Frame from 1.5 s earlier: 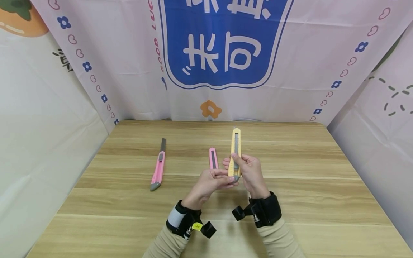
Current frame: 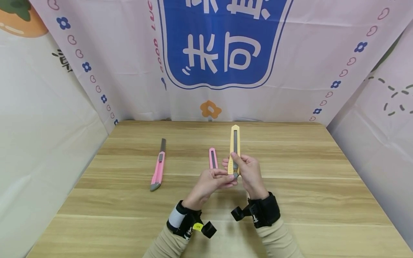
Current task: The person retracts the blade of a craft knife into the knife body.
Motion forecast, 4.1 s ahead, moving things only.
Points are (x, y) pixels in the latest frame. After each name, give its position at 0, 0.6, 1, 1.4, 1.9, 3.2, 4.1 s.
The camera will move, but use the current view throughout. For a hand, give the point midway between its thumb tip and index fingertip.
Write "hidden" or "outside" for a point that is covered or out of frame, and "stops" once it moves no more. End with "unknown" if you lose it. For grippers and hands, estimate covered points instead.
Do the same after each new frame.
yellow craft knife: (234, 151) (234, 152) (234, 152) (235, 152) (234, 152) (231, 153) (215, 154)
left hand: (228, 177) (227, 176) (228, 176) (227, 175) (227, 175) (224, 168) (210, 169)

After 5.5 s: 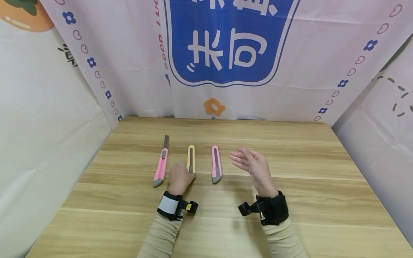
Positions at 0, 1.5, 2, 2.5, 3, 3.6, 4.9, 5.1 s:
pink craft knife: (161, 166) (161, 166) (161, 165) (162, 165) (163, 165) (170, 159) (218, 160) (220, 160)
left hand: (186, 176) (181, 172) (160, 168) (158, 174) (157, 174) (165, 167) (210, 169) (213, 170)
right hand: (234, 149) (234, 150) (234, 149) (235, 149) (235, 150) (233, 150) (219, 153) (217, 152)

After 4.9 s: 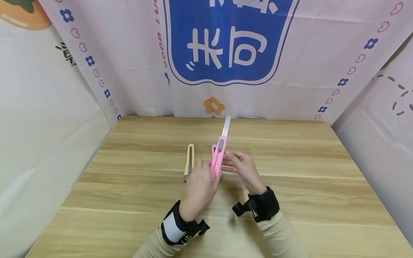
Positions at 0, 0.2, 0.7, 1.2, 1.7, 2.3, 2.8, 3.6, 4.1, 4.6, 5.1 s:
pink craft knife: (217, 159) (219, 159) (228, 160) (230, 160) (231, 160) (237, 162) stops
left hand: (210, 169) (213, 170) (222, 168) (222, 169) (224, 178) (228, 183) stops
right hand: (218, 152) (216, 151) (224, 150) (227, 148) (228, 148) (230, 143) (232, 144) (231, 144) stops

